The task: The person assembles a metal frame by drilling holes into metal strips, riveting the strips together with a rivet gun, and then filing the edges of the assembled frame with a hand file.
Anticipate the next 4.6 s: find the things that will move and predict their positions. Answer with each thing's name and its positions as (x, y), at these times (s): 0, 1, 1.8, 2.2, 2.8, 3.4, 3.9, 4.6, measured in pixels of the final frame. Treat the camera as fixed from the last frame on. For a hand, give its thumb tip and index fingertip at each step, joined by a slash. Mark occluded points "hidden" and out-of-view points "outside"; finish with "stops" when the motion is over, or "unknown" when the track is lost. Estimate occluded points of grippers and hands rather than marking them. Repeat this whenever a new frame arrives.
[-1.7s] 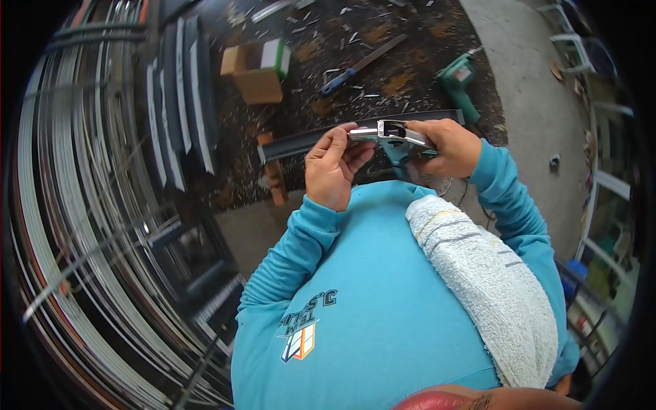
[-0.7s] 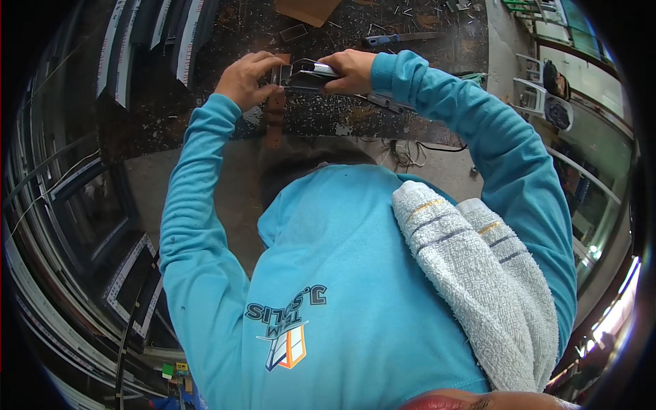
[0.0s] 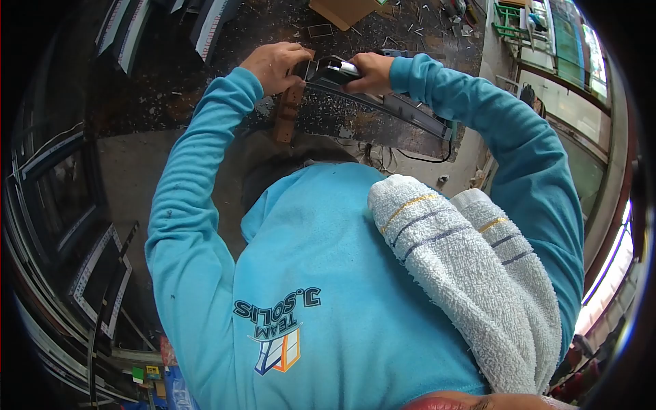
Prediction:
silver hand rivet gun: (342, 70) (349, 71) (344, 63) (338, 65) (328, 59) (339, 64) (452, 57) (427, 52)
dark metal strip with end brackets: (379, 99) (392, 105) (399, 102) (387, 104) (373, 96) (390, 107) (381, 102) (381, 102)
notched wooden block: (289, 105) (289, 105) (289, 105) (289, 105) (289, 105) (289, 105) (289, 105) (281, 88)
left hand: (296, 77)/(311, 54) (290, 77)/(308, 56) (350, 99)/(341, 93) (412, 88)/(405, 93) (403, 90)/(396, 86) (413, 90)/(401, 87) (307, 95)/(294, 92) (200, 172)/(189, 169)
right hand: (344, 89)/(349, 76) (362, 99)/(372, 86) (367, 84)/(367, 74) (355, 92)/(359, 76) (366, 79)/(351, 53) (362, 94)/(364, 79) (476, 70)/(472, 62) (302, 109)/(297, 96)

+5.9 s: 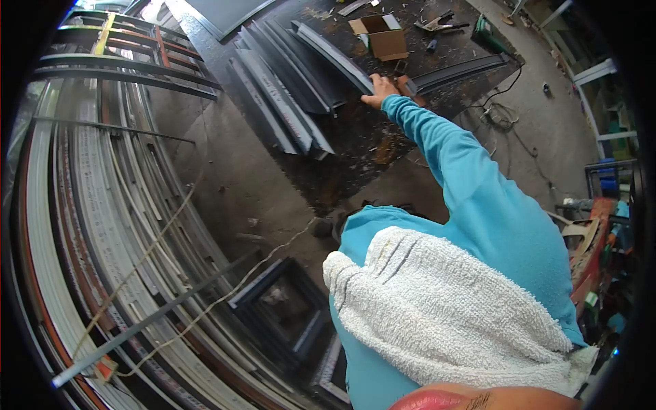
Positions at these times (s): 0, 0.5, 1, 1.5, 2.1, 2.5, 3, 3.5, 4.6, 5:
dark mitred metal strip: (302, 70) (302, 70) (300, 67) (312, 64) (200, 53) (84, 77) hidden hidden hidden hidden
left hand: (338, 301)/(340, 306) (284, 304)/(285, 306) (291, 300)/(293, 302) (286, 298)/(289, 300) (282, 295)/(281, 297) (236, 307)/(238, 310) (160, 315)/(164, 318) (114, 307)/(118, 311) (111, 311)/(114, 314) (111, 312)/(114, 315)
right hand: (362, 97)/(372, 76) (301, 101)/(307, 96) (311, 95)/(316, 85) (316, 90)/(327, 81) (312, 70)/(323, 47) (106, 150)/(101, 128) unknown

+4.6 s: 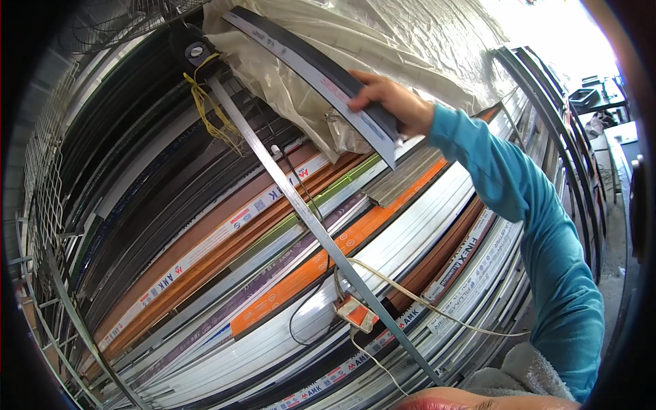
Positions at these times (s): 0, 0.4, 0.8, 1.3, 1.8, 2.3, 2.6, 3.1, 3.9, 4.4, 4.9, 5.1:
dark mitred metal strip: (320, 76) (250, 33) (251, 38) (335, 222) outside hidden hidden hidden hidden hidden hidden hidden
left hand: (418, 311)/(415, 315) (417, 311)/(413, 315) (423, 323)/(419, 327) outside unknown
right hand: (349, 101)/(335, 77) (251, 40)/(254, 44) (238, 66)/(260, 45) (375, 326)/(380, 261) unknown

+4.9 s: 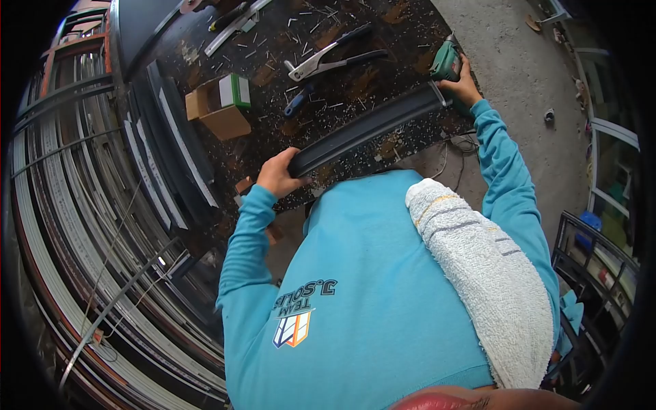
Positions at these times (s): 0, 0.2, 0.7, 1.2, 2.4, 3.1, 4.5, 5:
dark metal strip with end brackets: (367, 127) (321, 71) (309, 35) (262, 21) (324, 15) (289, 33) hidden hidden
dark mitred metal strip: (166, 154) (166, 154) (166, 154) (166, 154) (166, 154) (166, 154) (321, 145) (326, 133)
notched wooden block: (256, 208) (256, 208) (256, 208) (300, 131) hidden (246, 191) stops
green electric drill: (447, 65) (442, 65) (440, 63) (447, 82) stops
left hand: (307, 178)/(300, 153) (293, 145)/(275, 130) (299, 94)/(282, 82) (281, 37)/(274, 21) (330, 30)/(311, 17) (187, 184)/(178, 190) (280, 197)/(267, 183) (284, 186)/(269, 170)
right hand: (438, 82)/(461, 52) (433, 84)/(459, 52) (430, 80)/(455, 50) (296, 137)/(289, 115) (301, 179)/(290, 160) (347, 146)/(339, 137) (387, 107)/(381, 97) (370, 96)/(368, 98)

